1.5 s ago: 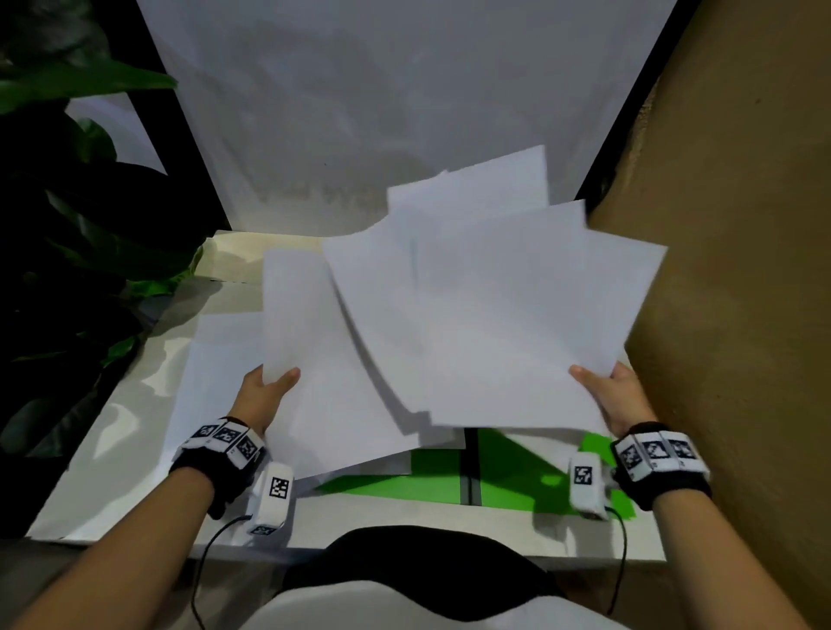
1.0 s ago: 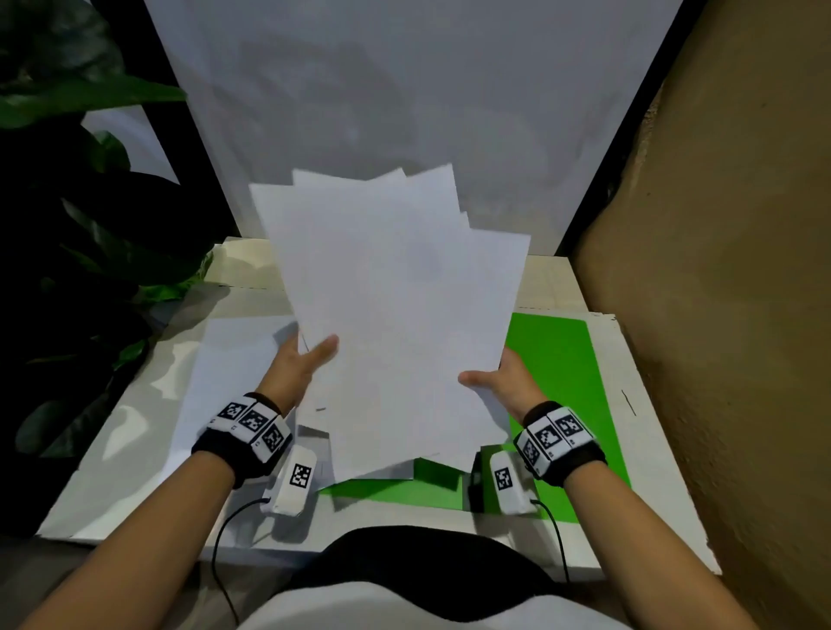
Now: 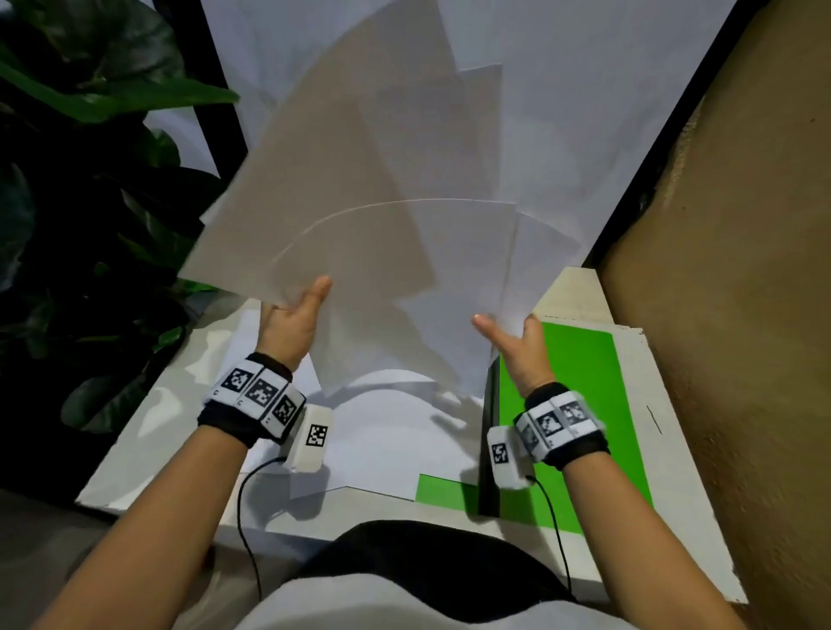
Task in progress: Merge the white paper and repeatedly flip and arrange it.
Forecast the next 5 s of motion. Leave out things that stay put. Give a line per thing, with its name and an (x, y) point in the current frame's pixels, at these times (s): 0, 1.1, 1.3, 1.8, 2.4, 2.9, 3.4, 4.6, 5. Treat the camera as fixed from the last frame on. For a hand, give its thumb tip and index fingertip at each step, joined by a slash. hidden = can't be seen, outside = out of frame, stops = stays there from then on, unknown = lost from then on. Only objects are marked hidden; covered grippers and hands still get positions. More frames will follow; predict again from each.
stack of white paper: (387, 234) (386, 277) (385, 281) (398, 295) (400, 293) (402, 322) stops
left hand: (322, 275)/(308, 266) (349, 318)/(338, 300) (340, 314)/(331, 316) (344, 305)/(320, 296) (343, 301)/(314, 293) (359, 293)/(348, 277) (360, 280)/(354, 260) (324, 253)/(349, 250) (330, 253)/(346, 246)
right hand: (471, 320)/(484, 308) (425, 335)/(445, 300) (453, 319)/(456, 298) (448, 310)/(453, 293) (438, 315)/(450, 293) (449, 280)/(456, 268) (487, 252)/(473, 266) (487, 260)/(467, 296) (486, 272)/(464, 273)

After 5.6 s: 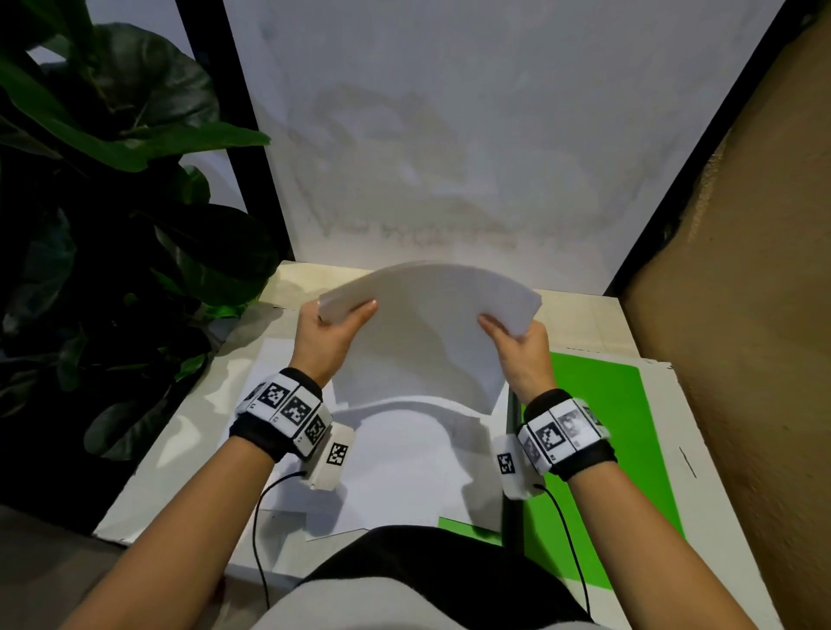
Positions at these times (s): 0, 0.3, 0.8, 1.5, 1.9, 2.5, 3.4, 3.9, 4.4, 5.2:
stack of white paper: (426, 334) (418, 355) (419, 360) (418, 358) (420, 358) (411, 346) (387, 329) (400, 350) (397, 345) (403, 351)
left hand: (375, 301)/(364, 286) (374, 332)/(364, 325) (342, 302)/(369, 305) (334, 301)/(373, 295) (349, 306)/(375, 296) (359, 341)/(350, 327) (311, 311)/(301, 294) (332, 349)/(322, 332) (332, 327)/(303, 311) (360, 346)/(358, 332)
right hand: (477, 318)/(482, 313) (455, 343)/(461, 332) (488, 310)/(469, 328) (483, 308)/(463, 324) (486, 306)/(465, 319) (463, 319)/(465, 306) (455, 336)/(453, 323) (463, 348)/(467, 328) (458, 331)/(461, 315) (447, 301)/(446, 298)

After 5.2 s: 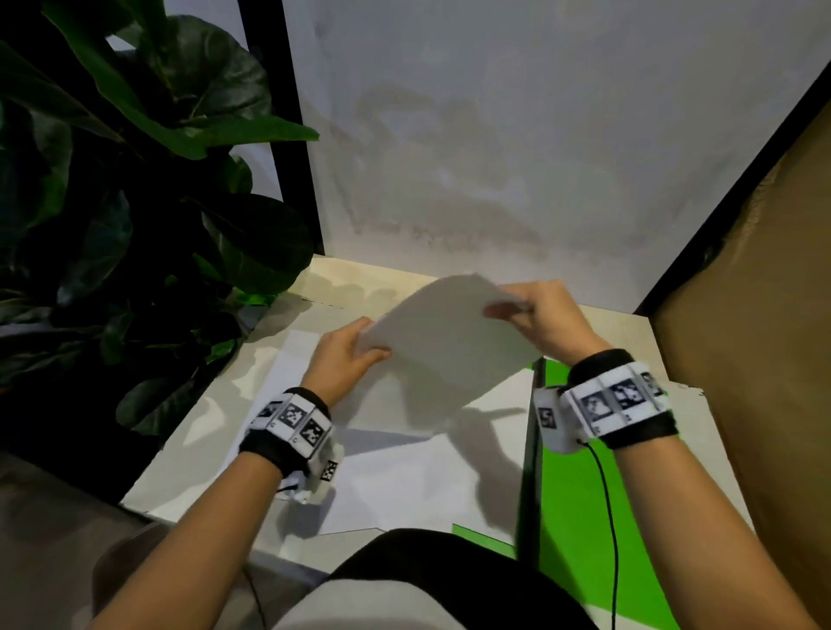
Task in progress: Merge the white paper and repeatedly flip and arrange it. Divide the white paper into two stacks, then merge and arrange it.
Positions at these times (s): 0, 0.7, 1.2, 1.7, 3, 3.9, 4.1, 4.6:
stack of white paper: (435, 355) (420, 368) (427, 377) (435, 326) (405, 360) (293, 367) (291, 374) (250, 390)
loose white paper sheets: (396, 461) (396, 461) (396, 461) (396, 461) (396, 461) (421, 423) (408, 416) (381, 408)
left hand: (392, 345)/(391, 332) (360, 381)/(338, 372) (351, 378)/(334, 372) (337, 349)/(340, 342) (363, 365)/(357, 356) (253, 376)/(249, 366) (252, 384)/(248, 373) (208, 405)/(209, 400)
right hand: (484, 308)/(482, 305) (492, 396)/(492, 382) (494, 378)/(495, 374) (513, 282)/(508, 281) (449, 379)/(447, 374) (449, 452)/(510, 449) (423, 448)/(479, 450) (388, 445)/(420, 452)

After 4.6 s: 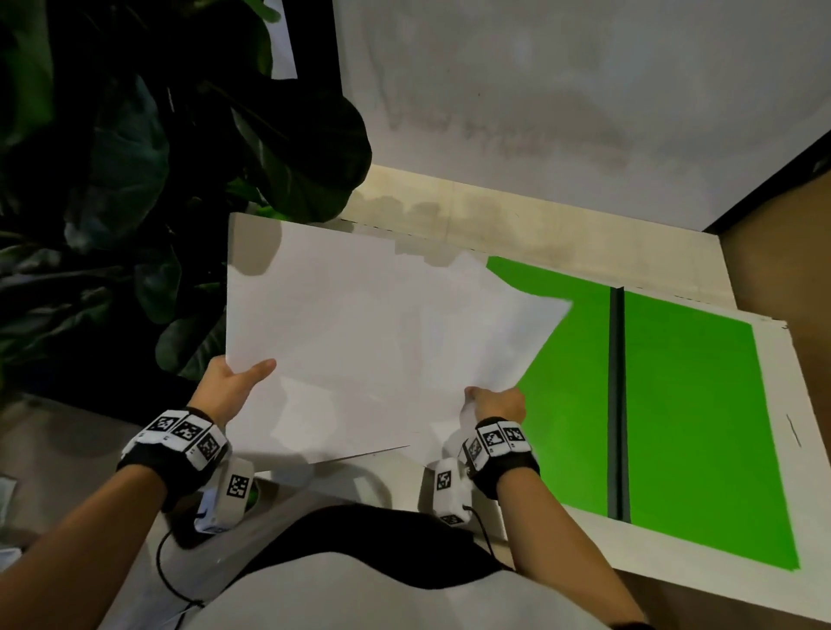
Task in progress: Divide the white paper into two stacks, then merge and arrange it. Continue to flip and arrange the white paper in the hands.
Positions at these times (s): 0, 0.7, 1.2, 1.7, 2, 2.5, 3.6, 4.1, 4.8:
stack of white paper: (318, 340) (343, 331) (365, 324) (438, 319) (580, 332) (623, 335) (470, 348) (481, 324) (523, 297)
loose white paper sheets: (467, 357) (596, 334) (642, 346) (630, 315) hidden hidden hidden hidden hidden
left hand: (275, 359)/(275, 354) (295, 343)/(290, 329) (322, 334)/(310, 320) (423, 319)/(407, 315) (523, 323)/(505, 315) (540, 370)/(538, 343) (430, 344)/(408, 346) (425, 336)/(418, 325) (456, 282)/(457, 255)
right hand: (468, 391)/(498, 395) (626, 396)/(635, 397) (691, 410)/(699, 404) (659, 361)/(660, 350) (615, 371)/(618, 343) (602, 386)/(605, 369) (517, 349)/(526, 345) (533, 345)/(537, 321) (584, 314)/(583, 290)

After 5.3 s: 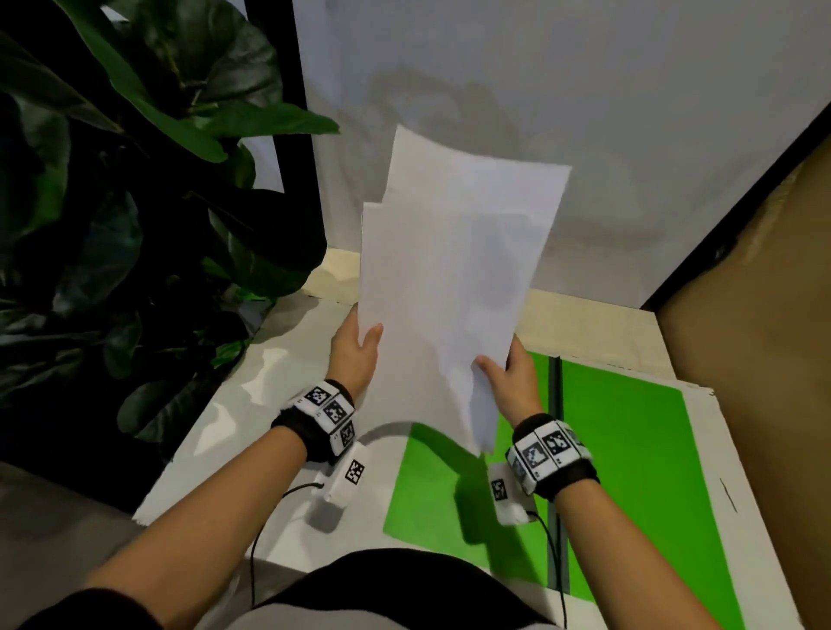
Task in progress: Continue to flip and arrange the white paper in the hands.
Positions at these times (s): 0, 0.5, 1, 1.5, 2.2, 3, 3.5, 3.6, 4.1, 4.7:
stack of white paper: (444, 292) (444, 333) (439, 339) (439, 290) (423, 337) (421, 337) (381, 338) (369, 350) (366, 363) (375, 365)
left hand: (378, 327)/(373, 301) (391, 326)/(388, 316) (392, 345)/(384, 322) (380, 304)/(378, 291) (366, 270)/(379, 269) (359, 292)/(355, 282) (332, 324)/(321, 313) (320, 342)/(303, 335) (310, 370)/(301, 361) (337, 353)/(337, 351)
right hand: (478, 362)/(486, 332) (479, 351)/(489, 336) (483, 347)/(496, 318) (487, 310)/(495, 293) (517, 269)/(495, 296) (481, 321)/(479, 317) (430, 345)/(435, 332) (419, 368)/(420, 359) (420, 386)/(423, 377) (410, 331)/(407, 305)

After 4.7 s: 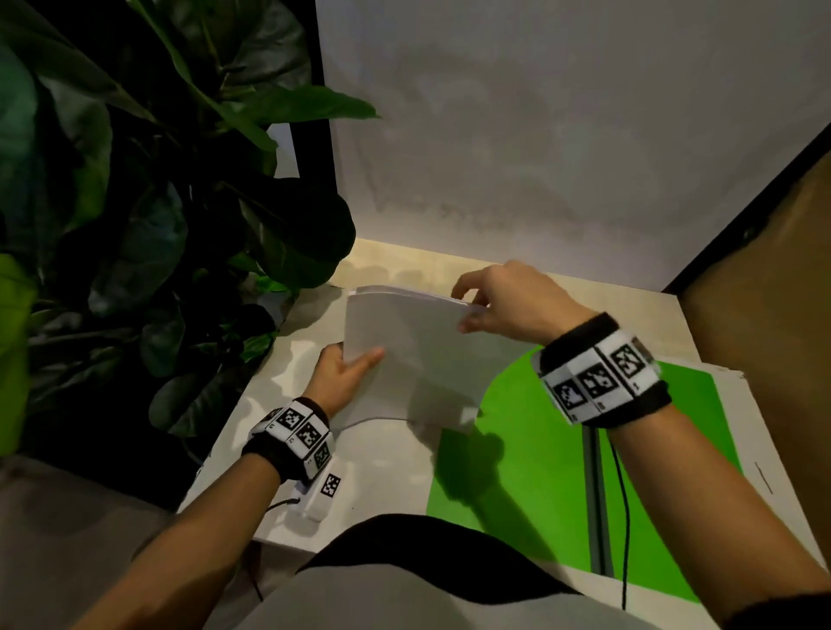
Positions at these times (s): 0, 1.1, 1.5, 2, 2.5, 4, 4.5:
stack of white paper: (422, 357) (484, 372) (481, 378) (484, 374) (504, 347) (433, 346) (474, 324)
left hand: (380, 345)/(380, 343) (428, 368)/(405, 343) (406, 382)/(402, 364) (405, 384)/(402, 366) (396, 350)/(404, 336) (383, 347)/(378, 338) (421, 369)/(411, 352)
right hand: (461, 322)/(455, 296) (553, 387)/(563, 362) (550, 387)/(564, 369) (549, 382)/(563, 366) (560, 302)/(563, 296) (478, 365)/(475, 356) (524, 349)/(528, 341)

